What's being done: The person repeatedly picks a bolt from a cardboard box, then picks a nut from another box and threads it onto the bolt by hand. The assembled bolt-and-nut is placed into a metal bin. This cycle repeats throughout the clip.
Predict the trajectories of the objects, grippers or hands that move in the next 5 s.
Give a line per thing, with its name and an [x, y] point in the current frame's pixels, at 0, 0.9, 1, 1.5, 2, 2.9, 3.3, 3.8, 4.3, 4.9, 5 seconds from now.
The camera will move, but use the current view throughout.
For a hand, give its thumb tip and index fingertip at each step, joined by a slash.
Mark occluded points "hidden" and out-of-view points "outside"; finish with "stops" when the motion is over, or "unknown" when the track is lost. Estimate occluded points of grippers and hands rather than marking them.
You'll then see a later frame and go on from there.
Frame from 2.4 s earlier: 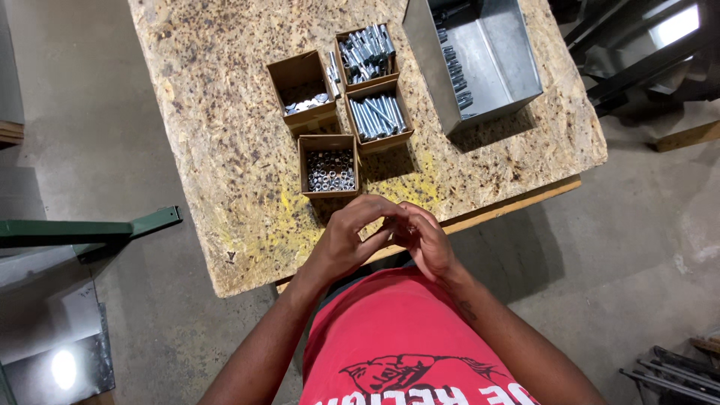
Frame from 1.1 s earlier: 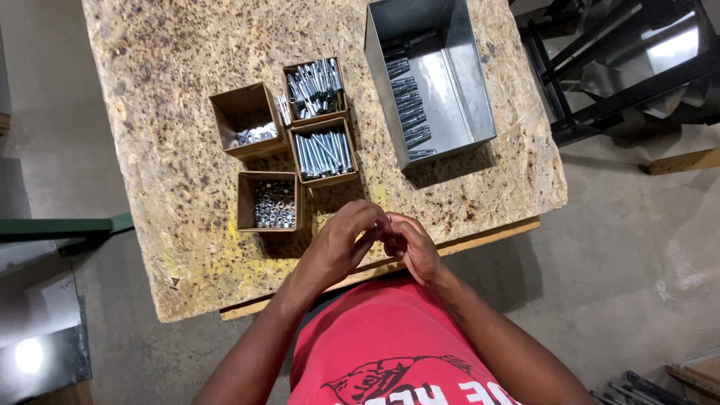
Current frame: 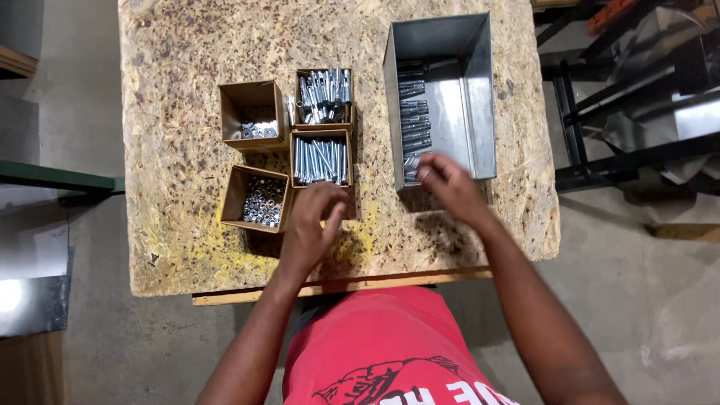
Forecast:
assembled anchor bolt with nut: [416, 168] [430, 80] [429, 81] [441, 74] stops
steel bolt: hidden hidden hidden [361, 135] [399, 192] [370, 163] [358, 176] [357, 194] [376, 203] stops
slotted metal sleeve: hidden hidden hidden hidden hidden [353, 140] [341, 164] [356, 194] [374, 202] stops
left hand: [342, 206]/[343, 198] [333, 173]/[330, 170] [331, 174]/[329, 170] [365, 162]/[364, 156] [327, 103]/[321, 58] [334, 128]/[341, 118] [320, 147]/[326, 140] [309, 164]/[309, 150] [257, 111]/[258, 117] [260, 115]/[261, 112] [263, 115]/[265, 109]
right hand: [423, 174]/[417, 167] [440, 79]/[437, 79] [433, 78]/[438, 80] [400, 116]/[380, 122] [398, 189]/[386, 196] [375, 169]/[365, 158] [369, 184]/[358, 172] [359, 188]/[349, 185] [378, 196]/[369, 194] stops

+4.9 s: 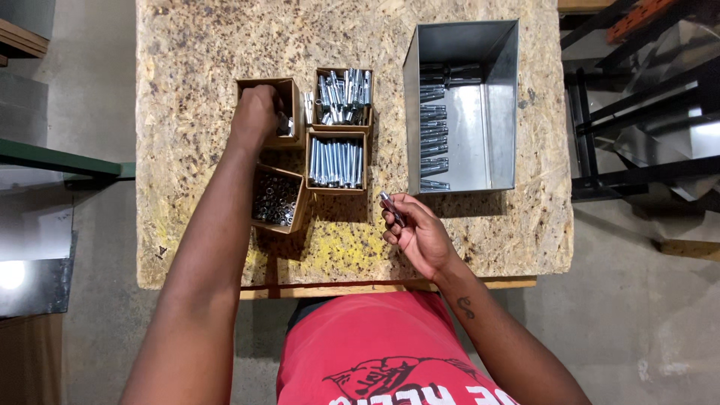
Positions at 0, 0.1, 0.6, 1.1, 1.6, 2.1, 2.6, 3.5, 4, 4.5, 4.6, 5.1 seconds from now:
steel bolt: [393, 209] [391, 211] [375, 211] [361, 229] [355, 236] [347, 241] [333, 248] [304, 253] [298, 260] [276, 270] stops
slotted metal sleeve: [391, 208] [390, 210] [374, 210] [361, 233] [355, 240] [346, 246] [335, 252] hidden hidden [280, 270] stops
flat steel washer: hidden hidden [329, 161] [357, 219] [354, 225] [346, 232] [331, 242] [301, 250] [293, 259] [265, 267] [260, 270] [266, 268]
steel hex nut: hidden hidden hidden hidden hidden hidden [308, 244] [283, 257] [276, 268] [255, 272] stops
left hand: [276, 113]/[278, 110] [280, 114]/[282, 108] [330, 157]/[333, 149] [335, 207]/[338, 198] [275, 204]/[278, 204] [289, 202]/[288, 204] [304, 248]/[312, 247] [273, 256]/[286, 250] [269, 265]/[281, 256] [250, 266]/[266, 264] [246, 267]/[261, 264] [251, 278]/[259, 266]
right hand: [396, 205]/[385, 202] [394, 207]/[382, 203] [377, 206]/[368, 202] [366, 220]/[358, 214] [363, 231]/[354, 221] [356, 237]/[347, 228] [341, 243]/[334, 237] [309, 254]/[303, 247] [300, 260]/[297, 256] [281, 272]/[277, 265] stops

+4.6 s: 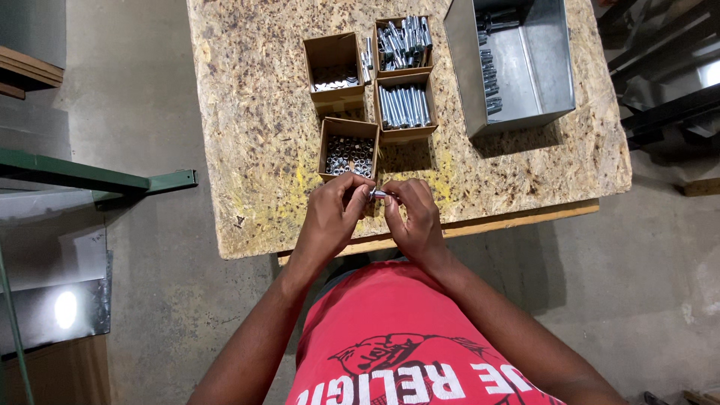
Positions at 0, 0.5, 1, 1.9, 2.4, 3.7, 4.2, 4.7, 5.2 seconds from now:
steel bolt: [382, 195] [380, 195] [376, 202] [413, 208] [447, 200] [486, 175] [496, 150] [503, 58] [500, 37]
flat steel washer: [372, 194] [375, 193] [373, 200] [417, 200] [439, 200] hidden [479, 158] hidden hidden
steel hex nut: [369, 192] [370, 193] [367, 199] [421, 197] [454, 196] hidden [478, 158] hidden hidden
left hand: [365, 186]/[376, 184] [371, 195]/[376, 186] [367, 201]/[372, 196] [408, 207]/[418, 191] [459, 198]/[461, 185] [480, 177]/[487, 171] [468, 155]/[467, 151] [386, 115]/[391, 114] [398, 114]/[399, 108]
right hand: [390, 196]/[382, 191] [390, 194]/[382, 190] [387, 202]/[380, 197] [417, 203]/[408, 201] [450, 202]/[443, 197] [475, 178]/[464, 176] [489, 161]/[477, 170] [504, 55]/[504, 51] [501, 33]/[494, 33]

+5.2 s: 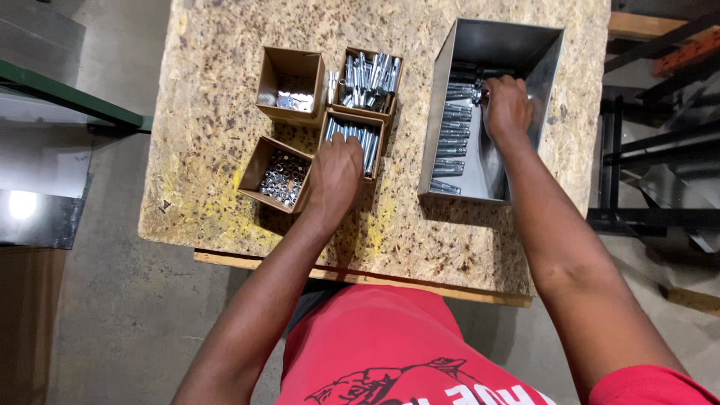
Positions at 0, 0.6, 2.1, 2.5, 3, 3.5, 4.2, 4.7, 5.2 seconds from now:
steel bolt: hidden hidden [394, 165] [407, 170] [406, 162] [403, 182] [370, 194] [360, 203] [399, 244]
slotted metal sleeve: hidden hidden hidden hidden [385, 126] [378, 165] [336, 178] [370, 216] [399, 247]
left hand: [341, 150]/[346, 143] [365, 156]/[362, 141] [389, 88]/[377, 75] [375, 78]/[377, 67] [395, 129]/[391, 119] [391, 176]/[392, 163] [341, 184]/[347, 174] [363, 214]/[372, 187] [306, 88]/[310, 83]
right hand: [490, 92]/[485, 88] [480, 97]/[488, 91] [395, 177]/[383, 168] [409, 185]/[397, 174] [413, 173]/[398, 168] [406, 191]/[394, 189] [376, 199]/[367, 192] [369, 205]/[358, 198] [400, 246]/[395, 235]

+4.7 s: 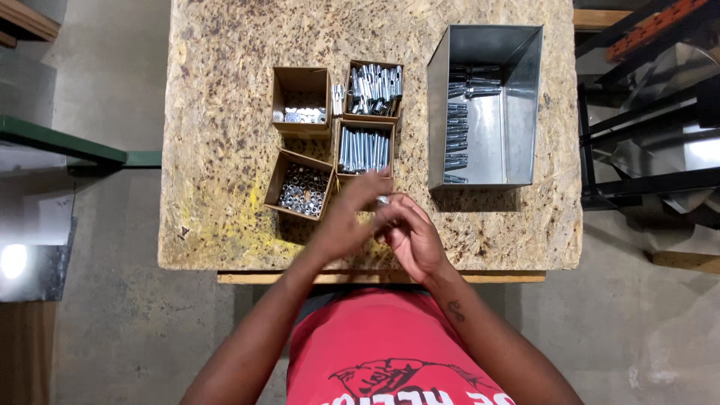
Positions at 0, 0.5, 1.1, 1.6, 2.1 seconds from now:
steel bolt: [386, 202] [425, 236] [429, 239] [426, 238] [415, 228]
slotted metal sleeve: [398, 212] [425, 239] [429, 242] [426, 242] [416, 230]
left hand: [397, 210]/[398, 185] [307, 104]/[311, 98] [313, 96]/[309, 105] [316, 108]/[311, 107] [377, 170]/[384, 163]
right hand: [396, 202]/[383, 198] [427, 238]/[419, 228] [431, 238]/[422, 229] [428, 241]/[417, 232] [415, 230]/[402, 226]

